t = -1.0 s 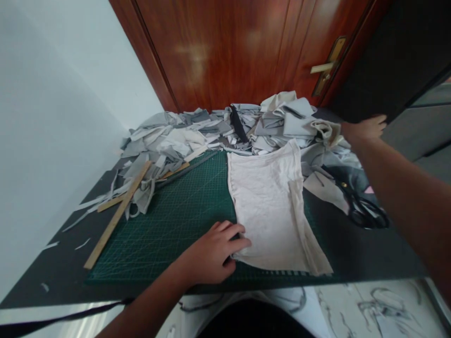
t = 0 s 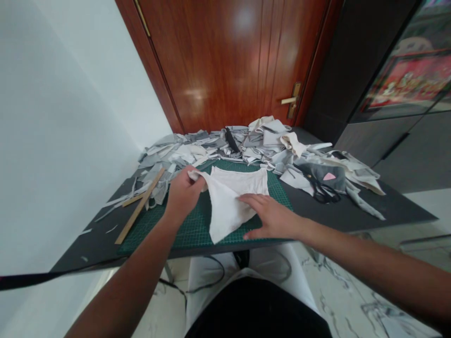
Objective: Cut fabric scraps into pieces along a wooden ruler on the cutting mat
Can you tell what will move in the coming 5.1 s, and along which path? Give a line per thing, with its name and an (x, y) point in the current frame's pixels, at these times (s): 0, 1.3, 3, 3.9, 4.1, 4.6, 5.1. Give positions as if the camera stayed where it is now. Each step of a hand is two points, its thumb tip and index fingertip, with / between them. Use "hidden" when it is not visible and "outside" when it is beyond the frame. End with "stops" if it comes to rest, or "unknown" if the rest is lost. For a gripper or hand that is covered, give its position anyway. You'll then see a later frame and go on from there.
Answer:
large white fabric piece: (231, 195) (219, 168) (236, 204) (230, 212) (230, 212) (231, 210) (234, 210)
left hand: (201, 178)/(200, 182) (216, 137)/(210, 142) (188, 205)/(186, 208) (199, 199)/(198, 201) (200, 197)/(198, 196) (214, 237)/(205, 222) (205, 231)/(207, 225)
right hand: (246, 238)/(237, 199) (220, 175)/(229, 163) (280, 201)/(277, 208) (251, 184)/(253, 187) (251, 184)/(253, 183) (263, 219)/(266, 216) (274, 216)/(271, 223)

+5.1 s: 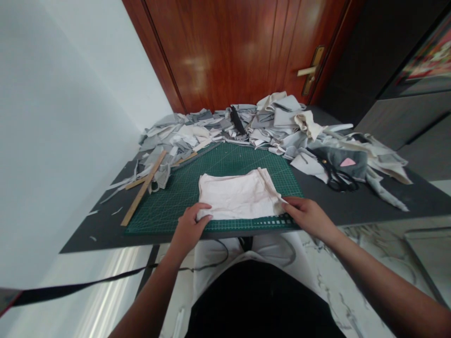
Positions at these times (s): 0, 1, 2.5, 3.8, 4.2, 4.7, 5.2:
large white fabric piece: (238, 195) (234, 196) (237, 201) (227, 191) (229, 202) (244, 187) (249, 182)
left hand: (208, 216)/(210, 210) (224, 192)/(223, 179) (220, 188)/(224, 183) (192, 195)/(196, 187) (179, 219)/(198, 212) (223, 201)/(226, 193) (232, 183)/(230, 177)
right hand: (282, 203)/(278, 210) (233, 202)/(239, 184) (243, 184)/(241, 179) (209, 248)/(204, 215) (226, 236)/(218, 232) (263, 188)/(257, 188) (270, 176)/(272, 180)

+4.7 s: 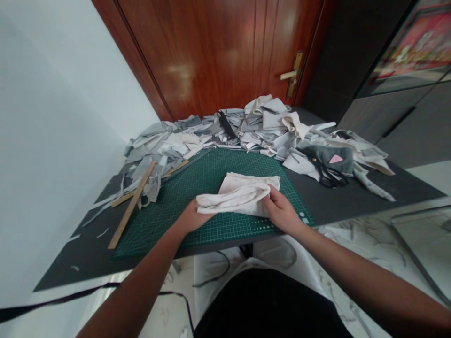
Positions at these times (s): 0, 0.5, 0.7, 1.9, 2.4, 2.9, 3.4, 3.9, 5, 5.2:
large white fabric piece: (241, 194) (245, 188) (244, 189) (238, 182) (325, 59) (274, 111) (270, 114) (277, 117) stops
gray fabric panel: hidden hidden hidden hidden hidden hidden hidden (175, 137) (230, 144) (218, 141)
narrow gray fabric strip: hidden hidden hidden hidden hidden hidden hidden hidden (230, 126) (217, 117)
bunch of white fabric scraps: (180, 143) (180, 143) (180, 143) (180, 143) (180, 143) (180, 143) (180, 143) hidden (163, 141) (175, 131)
left hand: (220, 211)/(223, 201) (228, 189)/(225, 183) (231, 192)/(229, 188) (228, 164)/(222, 168) (162, 148)/(155, 142) (174, 159)/(172, 147) (170, 152)/(171, 153) (170, 133)/(165, 135) (136, 126)/(128, 115) (182, 131)/(179, 116)
right hand: (260, 193)/(254, 193) (265, 180)/(267, 183) (257, 189)/(259, 181) (238, 175)/(237, 177) (314, 62)/(321, 58) (274, 112)/(274, 110) (261, 134)/(261, 121) (222, 135)/(220, 128) (222, 128)/(221, 123) (211, 122)/(213, 121)

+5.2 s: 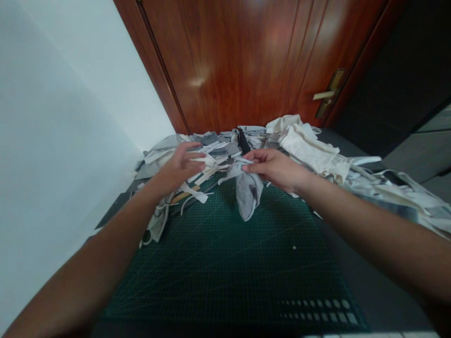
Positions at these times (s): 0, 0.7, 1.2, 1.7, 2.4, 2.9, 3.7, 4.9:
gray fabric panel: (247, 194) (276, 235) (276, 235) (276, 235) (273, 231) (254, 212) (257, 199) (254, 233)
narrow gray fabric strip: (258, 188) (227, 163) (214, 160) (283, 159) (368, 193) stops
left hand: (201, 168)/(199, 149) (217, 161)/(213, 162) (199, 144)/(181, 148) (250, 198)/(260, 180) (245, 201)/(243, 206) (237, 202)/(237, 189) (231, 184)/(232, 169) (215, 256)/(227, 260)
right hand: (241, 170)/(242, 165) (246, 169)/(247, 162) (241, 185)/(247, 185) (276, 151)/(278, 159) (253, 213)/(246, 193) (242, 192)/(248, 188) (266, 163)/(266, 165) (293, 247)/(270, 246)

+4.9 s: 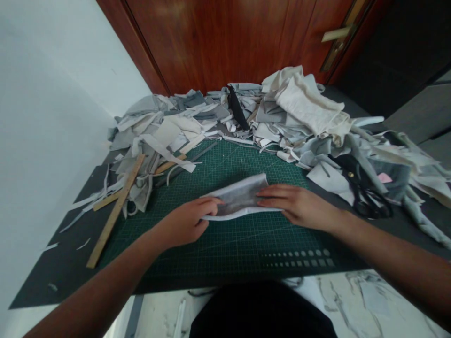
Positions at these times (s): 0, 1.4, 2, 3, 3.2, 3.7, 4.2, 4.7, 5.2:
long wooden ruler: (116, 210) (116, 210) (116, 210) (116, 210) (116, 210) (116, 210) (123, 202) (100, 215) (217, 182)
gray fabric panel: (240, 198) (234, 203) (231, 203) (236, 210) stops
left hand: (201, 223)/(212, 226) (228, 214)/(233, 195) (241, 207)/(243, 195) (253, 254)/(246, 226) (255, 271)/(251, 241) (240, 283)/(243, 256) (128, 244)/(113, 232) (90, 262)/(91, 255) (219, 219)/(210, 200)
right hand: (280, 210)/(257, 210) (241, 203)/(242, 198) (237, 226)/(235, 185) (221, 208)/(220, 188) (224, 203)/(224, 185) (226, 204)/(227, 189) (216, 213)/(226, 183) (216, 213)/(226, 183) (218, 211)/(229, 189)

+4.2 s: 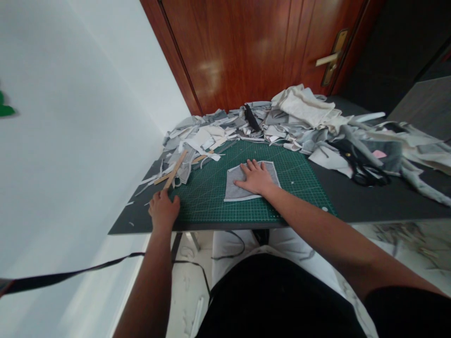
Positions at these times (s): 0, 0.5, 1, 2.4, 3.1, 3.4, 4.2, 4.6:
long wooden ruler: (173, 176) (160, 181) (235, 159) (230, 163) (236, 155) (242, 167) (258, 179) (265, 174)
gray fabric panel: (249, 183) (249, 183) (249, 183) (258, 192) (253, 190) stops
left hand: (176, 195)/(168, 189) (158, 199)/(157, 199) (235, 173)/(229, 165) (224, 186)/(231, 182) (245, 174)/(246, 162) (246, 183)/(250, 174) (239, 194)/(244, 182) (235, 186)/(242, 176)
right hand: (233, 182)/(241, 164) (233, 181)/(242, 164) (235, 178)/(243, 167) (262, 173)/(266, 175) (240, 190)/(245, 175) (246, 194)/(248, 175) (273, 200)/(257, 188) (282, 196)/(265, 181)

